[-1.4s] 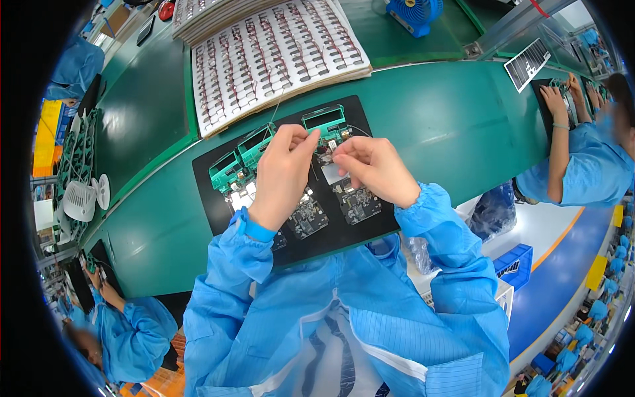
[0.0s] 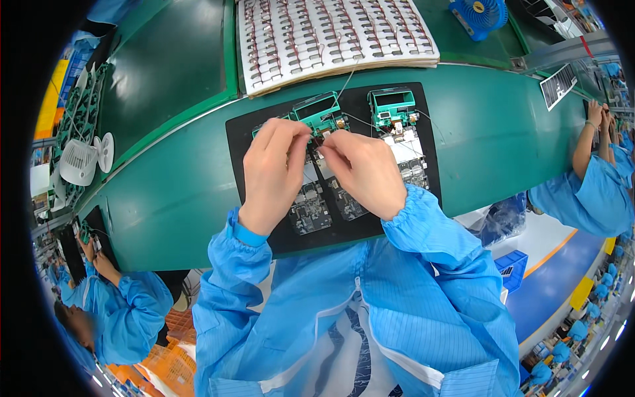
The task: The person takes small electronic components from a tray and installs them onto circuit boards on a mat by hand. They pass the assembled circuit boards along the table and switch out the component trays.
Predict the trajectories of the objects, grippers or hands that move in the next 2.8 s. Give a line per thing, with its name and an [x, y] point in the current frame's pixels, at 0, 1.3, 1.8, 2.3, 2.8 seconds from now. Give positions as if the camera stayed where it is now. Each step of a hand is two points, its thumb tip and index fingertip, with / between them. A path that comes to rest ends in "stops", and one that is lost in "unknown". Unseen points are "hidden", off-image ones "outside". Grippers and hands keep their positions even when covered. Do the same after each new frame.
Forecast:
small black component with wires: hidden hidden hidden [285, 185] [252, 166]
left hand: [303, 137]/[304, 131] [302, 137]/[306, 125] [298, 145]/[311, 123] [279, 191]/[279, 175] [245, 164]/[243, 157]
right hand: [328, 151]/[334, 151] [333, 143]/[335, 141] [333, 148]/[338, 142] [291, 178]/[294, 173] [264, 172]/[263, 168]

